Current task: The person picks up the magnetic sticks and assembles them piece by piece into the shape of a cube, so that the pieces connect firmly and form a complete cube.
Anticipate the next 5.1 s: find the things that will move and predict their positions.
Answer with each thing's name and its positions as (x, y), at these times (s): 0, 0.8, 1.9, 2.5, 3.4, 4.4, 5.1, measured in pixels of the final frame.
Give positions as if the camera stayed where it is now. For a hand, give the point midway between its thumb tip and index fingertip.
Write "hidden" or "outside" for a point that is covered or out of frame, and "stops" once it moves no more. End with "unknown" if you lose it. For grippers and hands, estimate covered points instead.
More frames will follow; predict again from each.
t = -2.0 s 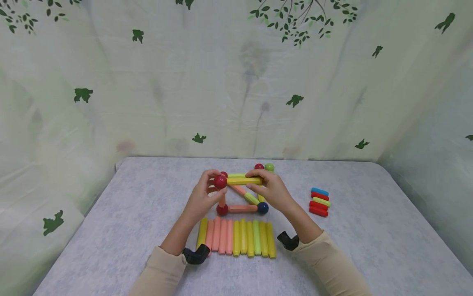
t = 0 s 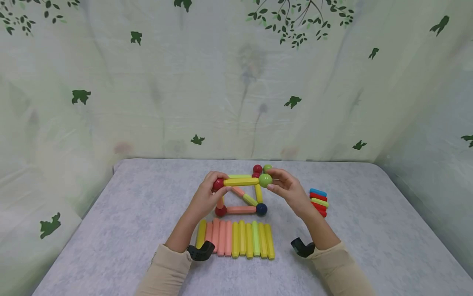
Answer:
long yellow magnetic stick: (270, 242) (274, 244) (263, 198) (263, 199) (265, 194) stops
long yellow magnetic stick: (201, 234) (201, 234) (201, 234) (201, 234) (201, 237) (196, 215) (220, 212)
short red magnetic stick: (322, 214) (322, 214) (322, 214) (322, 214) (316, 213) (256, 209) (251, 207)
left hand: (223, 183) (223, 184) (222, 183) (216, 182) (199, 226) (187, 208) (208, 211)
right hand: (261, 179) (258, 233) (256, 187) (257, 186) (303, 213) (248, 211) (241, 209)

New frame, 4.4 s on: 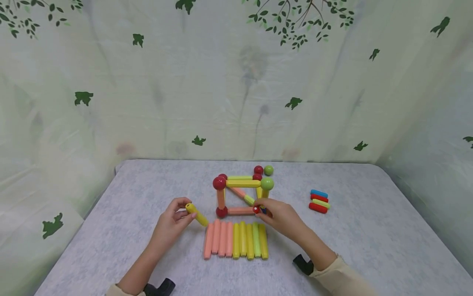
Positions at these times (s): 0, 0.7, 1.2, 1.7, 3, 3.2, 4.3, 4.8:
long yellow magnetic stick: (243, 183) (243, 183) (243, 183) (243, 183) (243, 183) (243, 183) (233, 176) (229, 172)
green magnetic ball: (268, 183) (268, 183) (268, 183) (268, 183) (268, 183) (268, 183) (254, 186) (246, 185)
long yellow magnetic stick: (265, 195) (265, 195) (265, 195) (265, 195) (265, 195) (265, 195) (252, 202) (245, 201)
long yellow magnetic stick: (197, 215) (221, 212) (236, 205) (237, 205) (237, 196) (237, 196) (230, 186) (226, 181)
short red magnetic stick: (257, 210) (252, 207) (252, 207) hidden (251, 203) (253, 205) (243, 203) (237, 200)
left hand: (188, 208) (209, 212) (224, 205) (221, 198) (220, 187) (220, 187) (212, 168) (208, 162)
right hand: (249, 212) (242, 210) (242, 209) (238, 209) (239, 203) (240, 202) (241, 187) (248, 179)

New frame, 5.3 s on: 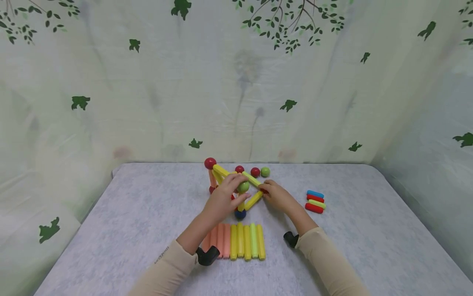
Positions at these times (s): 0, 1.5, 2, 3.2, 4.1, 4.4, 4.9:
green magnetic ball: (243, 187) (221, 184) stops
long yellow magnetic stick: (241, 204) (223, 200) stops
long yellow magnetic stick: (260, 242) (260, 242) (260, 242) (245, 185) stops
green magnetic ball: (265, 172) (265, 172) (265, 172) (265, 172) (281, 173) stops
left hand: (242, 188) (221, 183) (221, 183) (220, 183) (227, 185) stops
right hand: (253, 192) (251, 212) (249, 230) (239, 185) (271, 163) (276, 172) (275, 171)

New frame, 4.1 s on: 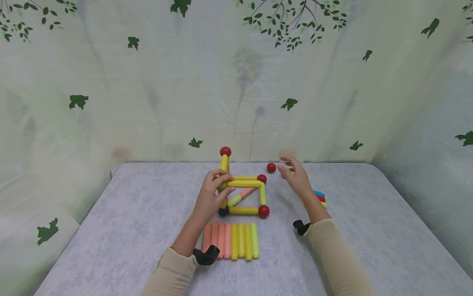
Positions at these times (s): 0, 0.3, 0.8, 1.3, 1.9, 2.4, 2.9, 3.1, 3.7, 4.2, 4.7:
green magnetic ball: (286, 173) (286, 173) (283, 172) (268, 183) stops
long light green magnetic stick: (255, 241) (255, 241) (255, 241) (255, 241) (255, 241) (256, 243) (264, 213) (265, 201) (264, 199) stops
left hand: (228, 185) (227, 185) (227, 186) (227, 186) (227, 185) (227, 185) (227, 185) (226, 185) (227, 186) (218, 184) (206, 192)
right hand: (271, 162) (276, 171) (275, 170) (262, 182) (260, 205) (243, 234) (254, 205) (256, 198) (259, 187) (260, 188) (281, 191)

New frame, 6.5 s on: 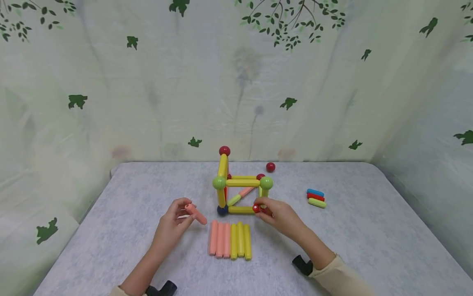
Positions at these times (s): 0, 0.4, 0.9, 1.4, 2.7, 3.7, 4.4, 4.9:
magnetic stick and ball frame: (242, 192) (242, 192) (242, 192) (242, 192) (242, 192) (242, 186) (244, 181) (245, 180)
long yellow magnetic stick: (222, 165) (222, 165) (222, 165) (222, 165) (222, 165) (228, 160) (235, 153) (235, 153)
green magnetic ball: (220, 183) (220, 183) (220, 183) (220, 183) (221, 184) (220, 174) (221, 163) (220, 163)
long yellow magnetic stick: (221, 198) (221, 198) (221, 198) (221, 198) (221, 198) (224, 192) (223, 179) (222, 178)
short red magnetic stick: (225, 194) (225, 194) (225, 194) hidden hidden (227, 189) (227, 183) (226, 182)
long yellow magnetic stick: (243, 183) (243, 183) (243, 183) (243, 183) (243, 183) (242, 178) (237, 174) (234, 171)
green magnetic ball: (267, 183) (267, 183) (267, 183) (267, 183) (267, 183) (264, 183) (255, 184) (255, 184)
long light green magnetic stick: (265, 194) (265, 194) (265, 194) (265, 194) (265, 194) (264, 199) (253, 201) (252, 203)
long pink magnetic stick: (197, 214) (197, 214) (225, 210) (238, 203) (238, 194) (237, 189) (233, 183) (228, 177)
short red magnetic stick: (258, 209) (253, 206) (252, 206) (254, 207) (252, 202) (252, 203) (245, 201) (243, 198)
left hand: (188, 209) (188, 210) (213, 208) (227, 203) (219, 184) (217, 174) (215, 160) (250, 186)
right hand: (249, 211) (244, 210) (243, 209) (242, 208) (239, 202) (254, 185) (256, 179) (263, 186)

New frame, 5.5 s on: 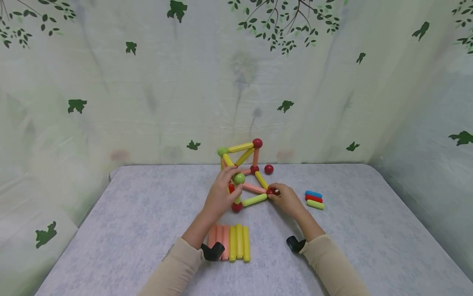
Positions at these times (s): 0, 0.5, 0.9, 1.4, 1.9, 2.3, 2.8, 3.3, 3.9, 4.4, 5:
long yellow magnetic stick: (229, 162) (227, 160) (220, 163) stops
green magnetic ball: (239, 178) (228, 176) (219, 179) stops
long light green magnetic stick: (238, 197) (229, 194) (221, 196) stops
long yellow magnetic stick: (246, 244) (246, 244) (246, 244) (246, 244) (249, 227) (248, 185) (241, 179) stops
left hand: (235, 178) (223, 175) (215, 178) (214, 178) (215, 178) (215, 178) (215, 178) (219, 179) (225, 180) stops
right hand: (260, 192) (256, 200) (251, 202) (235, 229) (243, 228) (240, 187) (234, 180) (234, 179) (256, 170) (263, 168) (262, 170)

